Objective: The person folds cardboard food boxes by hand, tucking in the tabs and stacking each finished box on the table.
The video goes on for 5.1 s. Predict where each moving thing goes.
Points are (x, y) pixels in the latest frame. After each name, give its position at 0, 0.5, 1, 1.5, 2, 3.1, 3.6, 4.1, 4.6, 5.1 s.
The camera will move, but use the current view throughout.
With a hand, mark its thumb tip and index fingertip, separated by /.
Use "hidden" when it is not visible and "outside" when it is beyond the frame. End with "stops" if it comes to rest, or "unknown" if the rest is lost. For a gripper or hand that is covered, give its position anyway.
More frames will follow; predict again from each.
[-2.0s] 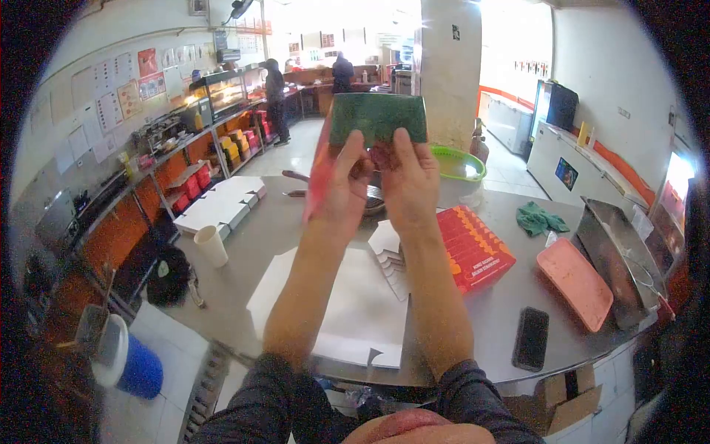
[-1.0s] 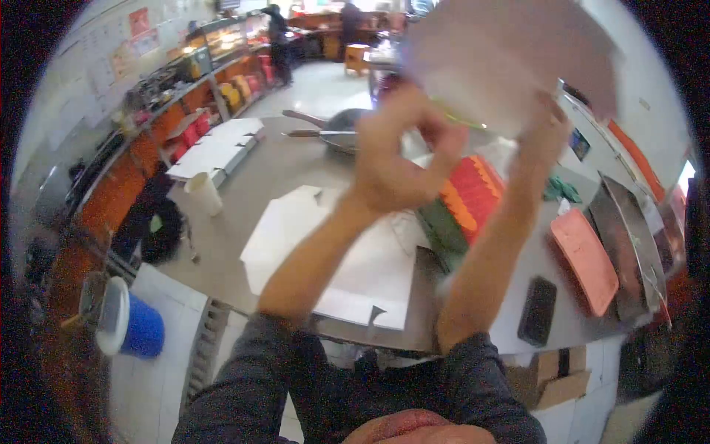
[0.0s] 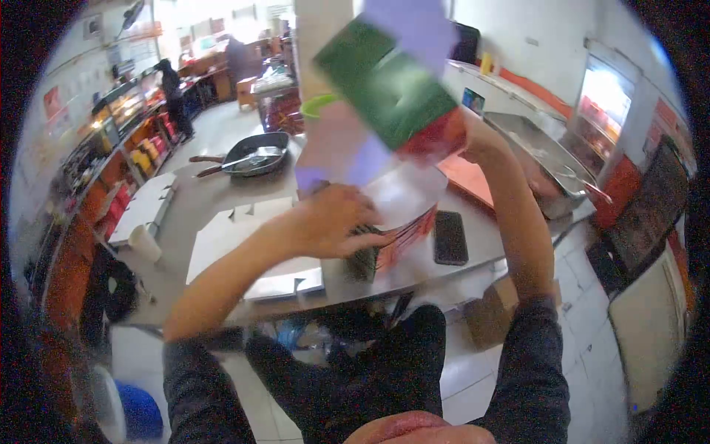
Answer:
red and green cardboard food box: (390, 83) (366, 150) (353, 156) (370, 174) (381, 149) (376, 165) (372, 161) (380, 166) stops
stack of nested red and green food boxes: (388, 228) (391, 233) (382, 246) (382, 255) (379, 243) (391, 234) (383, 225) stops
red and green cardboard food box: (261, 246) (261, 246) (261, 246) (261, 246) (261, 246) (261, 246) (261, 246) (257, 251) (231, 227) (226, 279)
left hand: (379, 233)/(383, 219) (346, 231)/(353, 222) (354, 231)/(355, 225) (354, 234)/(355, 224) (325, 191)/(325, 189) (390, 249)/(385, 217) (366, 236)/(356, 209) (261, 301)/(265, 267) (217, 240)/(219, 235) (231, 299)/(231, 304)
right hand: (411, 130)/(397, 118) (409, 163)/(407, 143) (381, 194)/(390, 190) (379, 227)/(392, 215) (351, 186)/(363, 169) (429, 156)/(425, 147) (434, 150)/(426, 136) (376, 243)/(375, 236) (310, 271)/(311, 229) (269, 291)/(268, 276)

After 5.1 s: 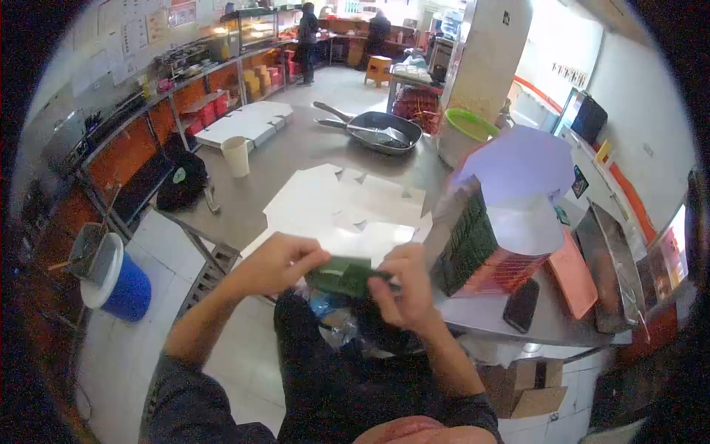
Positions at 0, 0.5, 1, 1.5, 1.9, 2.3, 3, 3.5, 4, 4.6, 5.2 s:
red and green cardboard food box: (338, 239) (327, 231) (308, 201) (280, 271) (306, 257) (338, 274) (364, 274) (380, 290) (393, 282) (283, 288) (298, 261)
left hand: (327, 260)/(319, 263) (336, 275)/(329, 267) (374, 356)/(377, 340) (258, 316)/(226, 290) (278, 304)/(245, 288) (335, 336)/(325, 308) (322, 335)/(314, 321) (316, 333)/(312, 316) (324, 323)/(316, 297) (304, 339)/(292, 310) (317, 336)/(277, 297)
right hand: (378, 273)/(387, 260) (368, 286)/(373, 276) (317, 311)/(307, 264) (385, 284)/(336, 268) (341, 324)/(342, 313) (340, 335)/(343, 318) (319, 335)/(318, 321) (396, 322)/(416, 306) (432, 325)/(438, 312) (348, 356)/(364, 331) (368, 350)/(357, 336)

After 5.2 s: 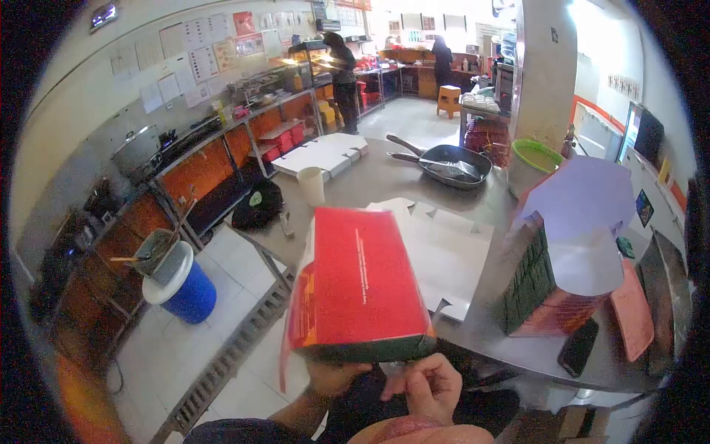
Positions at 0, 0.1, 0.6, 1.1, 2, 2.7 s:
red and green cardboard food box: (361, 289) (354, 293) (378, 288) (371, 305) (413, 297) (450, 320)
left hand: (368, 360)/(336, 319) (370, 349)/(337, 314) (360, 342)/(327, 302) (379, 357)/(370, 343) (324, 333)/(353, 335) (376, 352)/(385, 378)
right hand: (412, 379)/(405, 365) (424, 368)/(419, 359) (458, 364)/(429, 377) (381, 367)/(383, 380) (440, 353)/(444, 338) (434, 373)/(475, 354)

